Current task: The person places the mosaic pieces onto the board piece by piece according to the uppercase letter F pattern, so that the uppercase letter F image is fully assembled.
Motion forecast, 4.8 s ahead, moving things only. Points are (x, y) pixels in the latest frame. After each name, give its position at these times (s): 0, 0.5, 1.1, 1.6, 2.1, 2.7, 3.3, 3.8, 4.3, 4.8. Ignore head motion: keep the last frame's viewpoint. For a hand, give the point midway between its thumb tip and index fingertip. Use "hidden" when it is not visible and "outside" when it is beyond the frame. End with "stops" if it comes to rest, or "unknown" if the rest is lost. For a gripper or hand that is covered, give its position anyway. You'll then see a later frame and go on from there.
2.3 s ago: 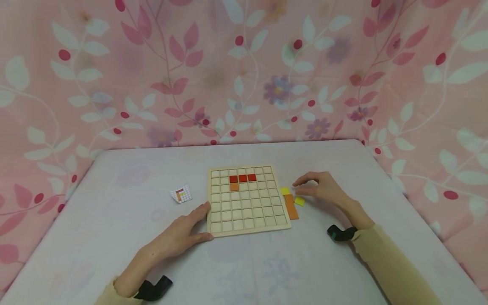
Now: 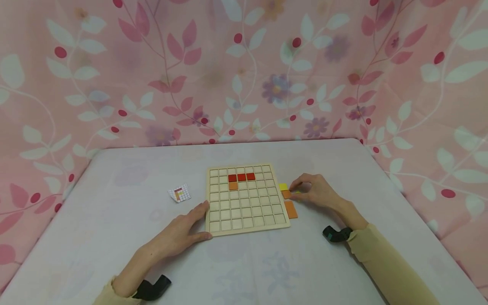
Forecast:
orange square tile: (287, 194) (288, 193) (289, 189) (272, 186) (254, 187) (234, 190) (234, 193) stops
right hand: (289, 195) (290, 193) (290, 189) (274, 187) (255, 187) (235, 191) stops

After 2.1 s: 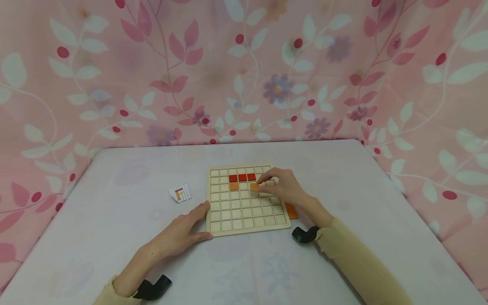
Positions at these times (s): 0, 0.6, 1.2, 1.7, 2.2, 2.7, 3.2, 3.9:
orange square tile: (255, 187) (234, 190) (234, 194) stops
right hand: (256, 188) (236, 191) (235, 195) (235, 195) (236, 194) (235, 194) (235, 194) (272, 184)

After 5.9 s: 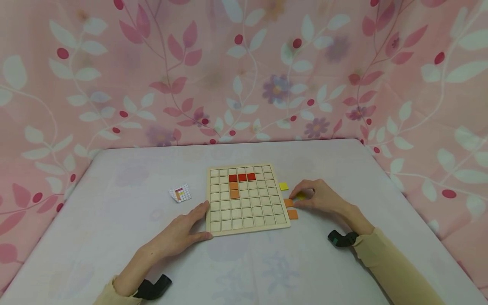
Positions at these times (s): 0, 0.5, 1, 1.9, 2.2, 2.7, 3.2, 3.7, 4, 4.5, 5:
orange square tile: (289, 202) (289, 202) (289, 201) (286, 196) (273, 195) (245, 198) (236, 201) stops
right hand: (291, 203) (291, 203) (292, 202) (289, 197) (277, 196) (248, 199) (238, 202) stops

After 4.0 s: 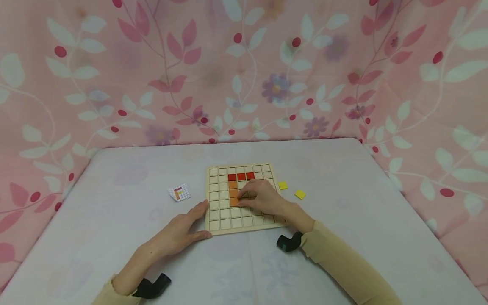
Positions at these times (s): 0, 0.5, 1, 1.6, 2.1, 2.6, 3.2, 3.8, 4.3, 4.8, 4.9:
orange square tile: (292, 214) (292, 214) (292, 214) (292, 214) (292, 214) (292, 214) (292, 214) (292, 214) (292, 214) (289, 204) (288, 202)
right hand: (236, 204) (236, 203) (236, 203) (236, 202) (241, 197) (273, 191) (290, 197) (289, 207) (289, 210) (290, 205) (290, 204)

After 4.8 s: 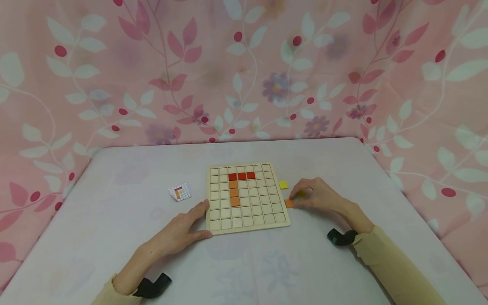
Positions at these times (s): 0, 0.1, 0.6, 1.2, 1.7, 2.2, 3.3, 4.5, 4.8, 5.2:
orange square tile: (290, 203) (289, 202) (289, 198) (285, 196) (262, 200) (243, 206) (237, 210) stops
right hand: (291, 205) (290, 204) (290, 200) (287, 198) (263, 202) (244, 207) (238, 212) (238, 210) (256, 194) (279, 183)

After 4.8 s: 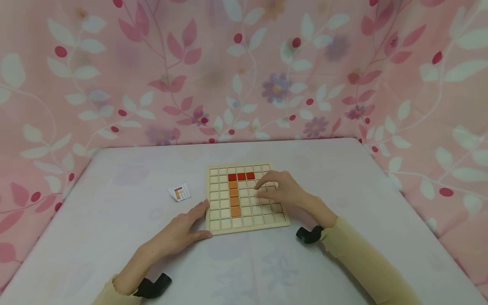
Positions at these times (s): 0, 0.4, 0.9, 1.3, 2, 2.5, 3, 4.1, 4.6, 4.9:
yellow square tile: (283, 185) (283, 185) (283, 185) (283, 185) (282, 185) (282, 185) (282, 185) (257, 191) (241, 194) (243, 193)
right hand: (256, 194) (279, 184) (285, 182) (285, 184) (284, 186) (284, 186) (284, 186) (258, 191) (243, 195) (245, 193)

